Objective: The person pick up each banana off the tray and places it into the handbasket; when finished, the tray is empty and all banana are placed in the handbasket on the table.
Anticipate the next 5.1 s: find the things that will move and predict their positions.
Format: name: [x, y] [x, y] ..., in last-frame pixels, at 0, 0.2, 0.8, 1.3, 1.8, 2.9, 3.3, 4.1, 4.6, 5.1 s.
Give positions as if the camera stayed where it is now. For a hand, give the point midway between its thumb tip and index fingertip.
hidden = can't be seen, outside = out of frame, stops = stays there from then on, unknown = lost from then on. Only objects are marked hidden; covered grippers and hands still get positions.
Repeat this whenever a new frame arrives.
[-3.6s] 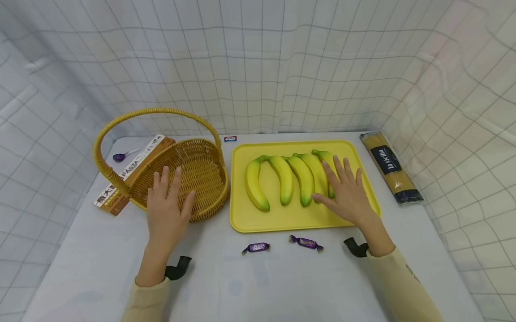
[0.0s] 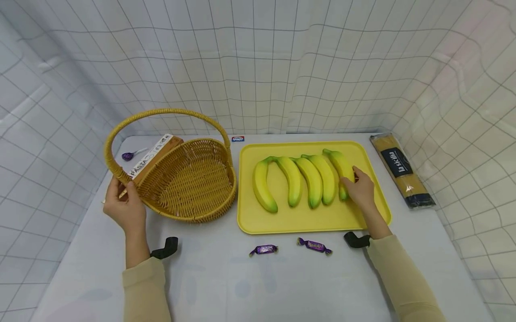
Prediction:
yellow banana: [344, 170] [347, 167] [329, 159] [283, 161] [231, 167] [192, 176] [189, 183] [188, 187] stops
right hand: [341, 172] [344, 170] [325, 162] [280, 163] [230, 170] [188, 176] [185, 183] [183, 190] [183, 189] [177, 181]

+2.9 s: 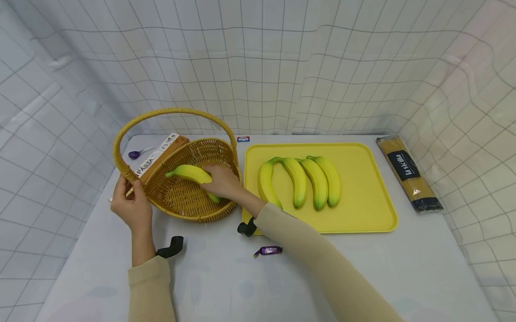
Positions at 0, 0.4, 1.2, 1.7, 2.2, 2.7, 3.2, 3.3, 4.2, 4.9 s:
yellow banana: [198, 175] [195, 182] [194, 186] stops
right hand: [194, 176] [191, 183] [189, 189] [188, 188] [182, 181] [228, 179] [288, 169] [307, 166] [326, 170] [326, 172]

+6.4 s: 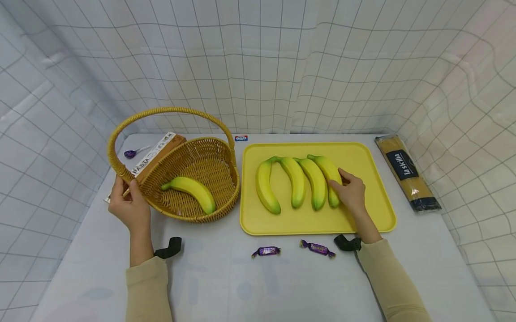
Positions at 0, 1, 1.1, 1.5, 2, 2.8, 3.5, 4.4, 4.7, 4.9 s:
yellow banana: [332, 175] [311, 161] [303, 160] [265, 165] [230, 166] [192, 163] [197, 168] [199, 176] [205, 178] [205, 178]
right hand: [327, 174] [309, 164] [302, 164] [266, 166] [231, 167] [195, 163] [196, 167] [195, 170] [192, 169] [189, 170]

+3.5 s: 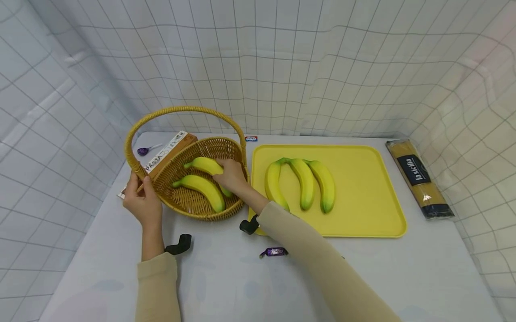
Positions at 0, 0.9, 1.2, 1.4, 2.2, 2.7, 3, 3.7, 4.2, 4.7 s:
yellow banana: [210, 167] [212, 174] [217, 177] stops
right hand: [207, 166] [205, 169] [203, 168] [201, 169] [268, 160] [314, 160] [321, 165] [318, 171] stops

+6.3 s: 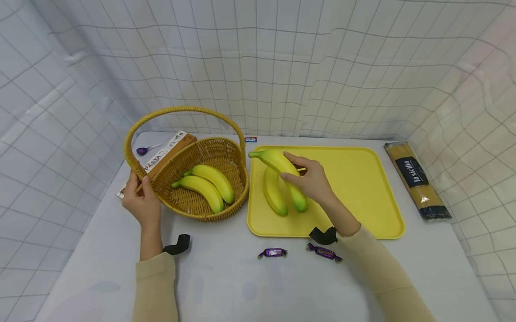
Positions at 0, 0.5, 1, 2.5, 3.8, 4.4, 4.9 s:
yellow banana: [287, 169] [244, 170] [215, 159] [214, 161] [216, 163] [225, 166] [225, 166]
right hand: [275, 163] [233, 165] [204, 154] [207, 157] [205, 157] [214, 163] [272, 156]

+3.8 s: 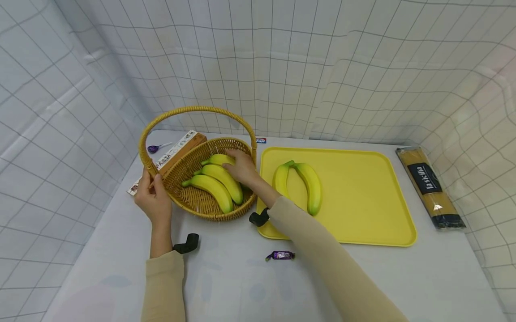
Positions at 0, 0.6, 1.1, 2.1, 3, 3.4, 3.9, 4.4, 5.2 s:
yellow banana: [312, 184] [312, 184] [312, 184] [312, 184] [312, 184] [312, 184] [316, 183] [316, 183] [321, 177]
right hand: [216, 156] [225, 164] [283, 158] [316, 169] [306, 174] [305, 176] [303, 176] [304, 175] [311, 169]

